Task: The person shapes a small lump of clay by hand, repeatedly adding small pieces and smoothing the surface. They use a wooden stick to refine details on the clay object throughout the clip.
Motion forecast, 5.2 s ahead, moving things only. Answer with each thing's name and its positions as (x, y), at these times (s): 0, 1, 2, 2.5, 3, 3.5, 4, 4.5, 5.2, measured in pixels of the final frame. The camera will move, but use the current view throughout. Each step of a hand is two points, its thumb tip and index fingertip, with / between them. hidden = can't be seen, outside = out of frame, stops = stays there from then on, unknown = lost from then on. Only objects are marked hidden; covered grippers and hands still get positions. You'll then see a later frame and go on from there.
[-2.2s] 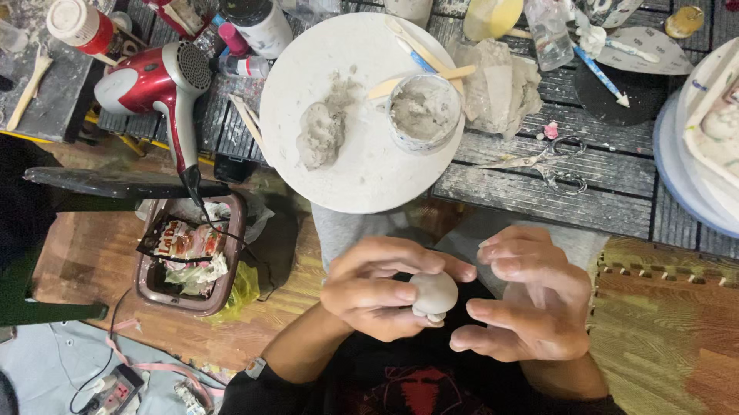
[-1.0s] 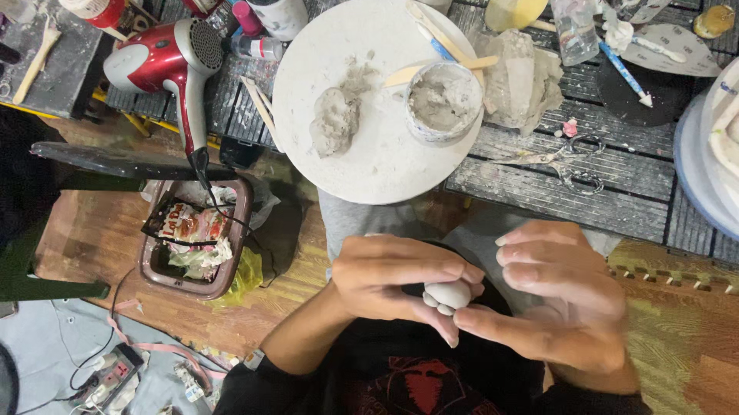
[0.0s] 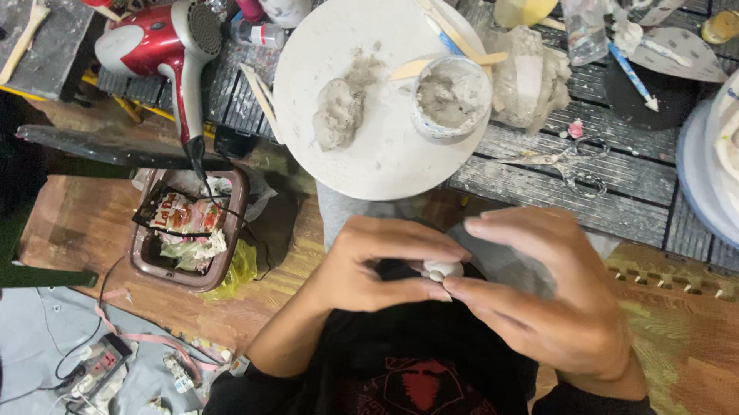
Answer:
small rounded gray clay figure: (442, 270) (340, 214) (367, 189) (363, 189) (315, 171) (270, 154) hidden hidden hidden
left hand: (438, 290)/(452, 252) (343, 228)/(338, 200) (366, 203)/(370, 167) (360, 204)/(366, 169) (311, 181)/(315, 149) (278, 158)/(295, 138) (288, 135)/(295, 114) (294, 127)/(303, 110) (311, 111)/(301, 89)
right hand: (449, 294)/(453, 280) (328, 84)/(339, 80) (354, 99)/(347, 81) (386, 129)/(382, 106) (338, 110)/(329, 90) (331, 105)/(328, 86) (315, 115)/(317, 100) (309, 122)/(296, 105) (340, 84)/(339, 63)

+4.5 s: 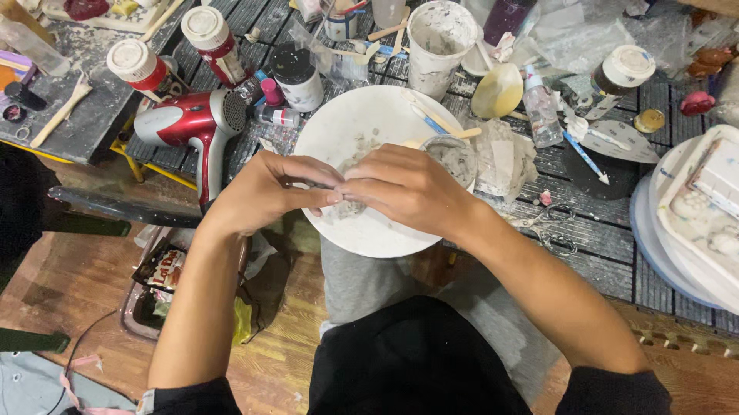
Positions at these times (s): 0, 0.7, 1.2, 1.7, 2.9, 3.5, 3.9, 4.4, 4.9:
small rounded gray clay figure: hidden hidden hidden (381, 221) (412, 281) (427, 296) (426, 292) (434, 273) (437, 281)
tiny gray clay piece: hidden hidden hidden (425, 213) hidden (473, 308) (454, 307) (466, 267) (450, 283)
left hand: (332, 201)/(339, 188) (343, 188)/(335, 171) (341, 176)/(341, 156) (387, 238)/(388, 196) (422, 302)/(414, 274) (430, 340)/(418, 276) (428, 336)/(421, 271) (414, 276)/(433, 252) (431, 287)/(440, 259)
right hand: (351, 199)/(344, 187) (373, 169)/(373, 154) (386, 183)/(385, 170) (423, 219)/(428, 204) (458, 284)/(467, 266) (457, 320)/(479, 287) (440, 323)/(463, 289) (468, 275)/(471, 251) (458, 293)/(460, 272)

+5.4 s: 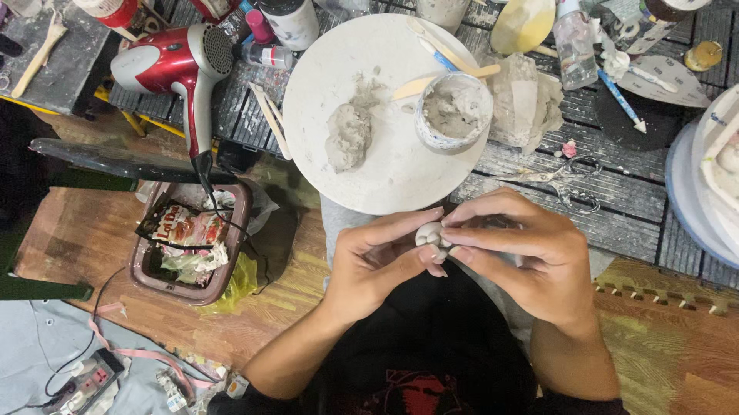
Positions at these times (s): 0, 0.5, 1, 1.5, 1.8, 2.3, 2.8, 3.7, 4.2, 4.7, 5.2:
small rounded gray clay figure: (432, 240) (434, 243) (440, 255) (442, 247) (449, 255) (464, 315) (453, 304) (448, 308) (447, 308) (440, 313) (441, 309)
left hand: (431, 254)/(438, 213) (434, 259)/(440, 216) (440, 271)/(446, 231) (425, 251)/(445, 217) (439, 279)/(447, 234) (463, 333)/(469, 301) (453, 331)/(463, 285) (434, 326)/(445, 295) (444, 338)/(449, 294) (438, 334)/(439, 297) (432, 339)/(435, 297)
right hand: (455, 253)/(451, 231) (456, 256)/(458, 232) (459, 268)/(465, 246) (463, 253)/(465, 230) (466, 279)/(482, 253) (463, 314)/(475, 332) (465, 338)/(482, 334) (474, 356)/(504, 325) (449, 372)/(462, 348) (441, 325)/(472, 299) (447, 325)/(476, 309)

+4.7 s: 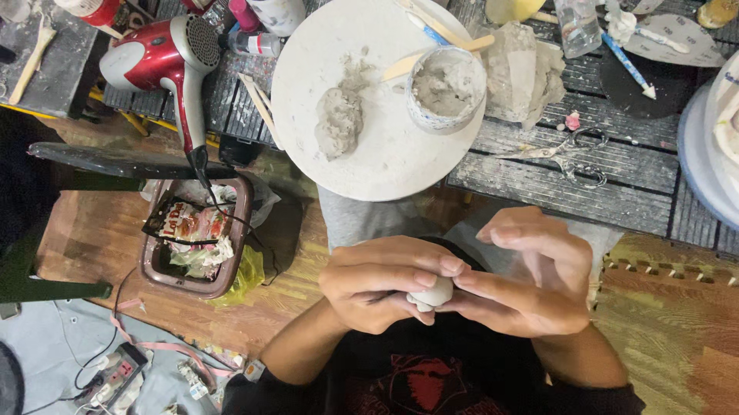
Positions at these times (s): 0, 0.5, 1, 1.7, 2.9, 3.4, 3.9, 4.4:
small rounded gray clay figure: (431, 293) (432, 289) (353, 237) (331, 219) (431, 210) (445, 223) (447, 225) (451, 232)
tiny gray clay piece: hidden hidden hidden hidden (477, 204) (491, 228) (483, 231) (489, 247)
left hand: (431, 314)/(429, 276) (425, 319)/(426, 277) (354, 254)/(347, 225) (331, 233)/(325, 200) (429, 235)/(430, 180) (440, 248)/(449, 199) (442, 249)/(448, 210) (445, 250)/(454, 217)
right hand: (436, 305)/(464, 277) (441, 305)/(467, 287) (398, 183)/(404, 160) (327, 111)/(312, 98) (486, 202)/(493, 188) (506, 232)/(511, 217) (487, 245)/(498, 218) (461, 265)/(479, 234)

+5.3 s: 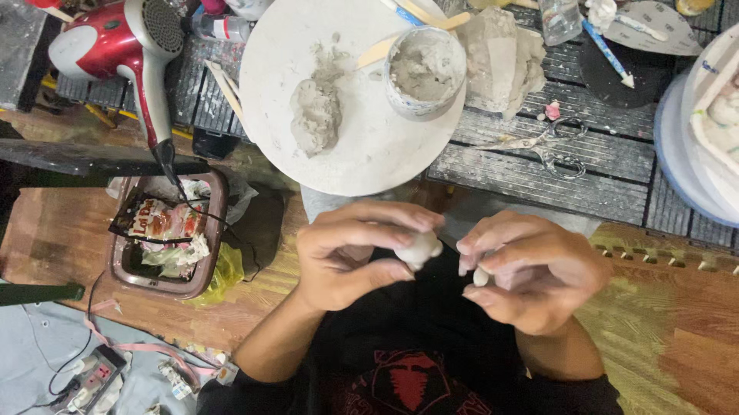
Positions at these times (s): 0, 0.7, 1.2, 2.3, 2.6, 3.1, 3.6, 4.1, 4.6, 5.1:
small rounded gray clay figure: (417, 248) (415, 227) (462, 213) (448, 230) (448, 234) (458, 251) (461, 264) (459, 292) (454, 298) (457, 267)
tiny gray clay piece: (480, 277) hidden hidden hidden (518, 267) (485, 277) (473, 280) (475, 307) (470, 309) hidden
left hand: (406, 275)/(410, 244) (406, 247)/(409, 219) (447, 240)/(455, 209) (436, 256)/(440, 223) (435, 261)/(439, 227) (446, 285)/(451, 251) (445, 298)/(453, 262) (447, 327)/(443, 301) (451, 327)/(436, 311) (457, 305)/(409, 257)
right hand: (474, 285)/(495, 259) (502, 223)/(501, 208) (503, 253)/(531, 224) (552, 268)/(530, 238) (522, 278)/(517, 250) (480, 289)/(499, 274) (469, 292)/(500, 284) (458, 334)/(486, 325) (442, 374)/(475, 312) (463, 365)/(489, 271)

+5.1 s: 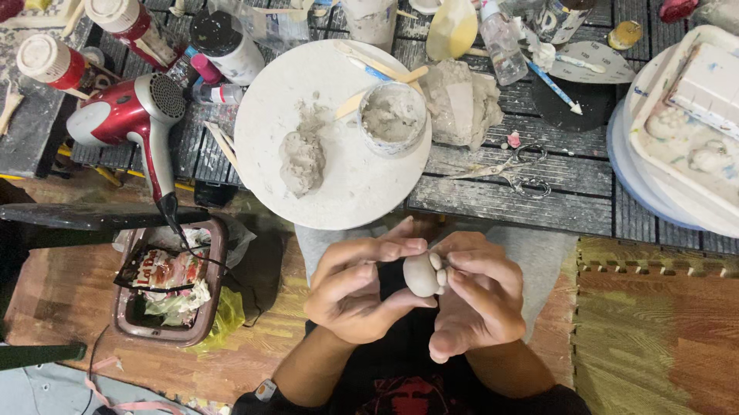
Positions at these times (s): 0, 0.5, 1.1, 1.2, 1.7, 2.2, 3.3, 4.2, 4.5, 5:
small rounded gray clay figure: (424, 274) (428, 276) (411, 279) (411, 280) (417, 284) (424, 283) (419, 270) (410, 300) (360, 287) (349, 248)
left hand: (427, 310)/(376, 266) (432, 298)/(417, 272) (436, 304)/(375, 263) (434, 299)/(373, 266) (440, 295)/(388, 271) (423, 315)/(392, 252) (390, 286)/(404, 233) (397, 324)/(412, 280) (357, 304)/(367, 272) (347, 264)/(352, 229)
right hand: (440, 367)/(453, 277) (417, 364)/(449, 269) (429, 340)/(471, 240) (435, 330)/(485, 243) (427, 312)/(475, 241) (443, 297)/(493, 210) (421, 298)/(466, 242) (437, 348)/(441, 291) (446, 223)/(456, 229) (429, 73)/(416, 47)

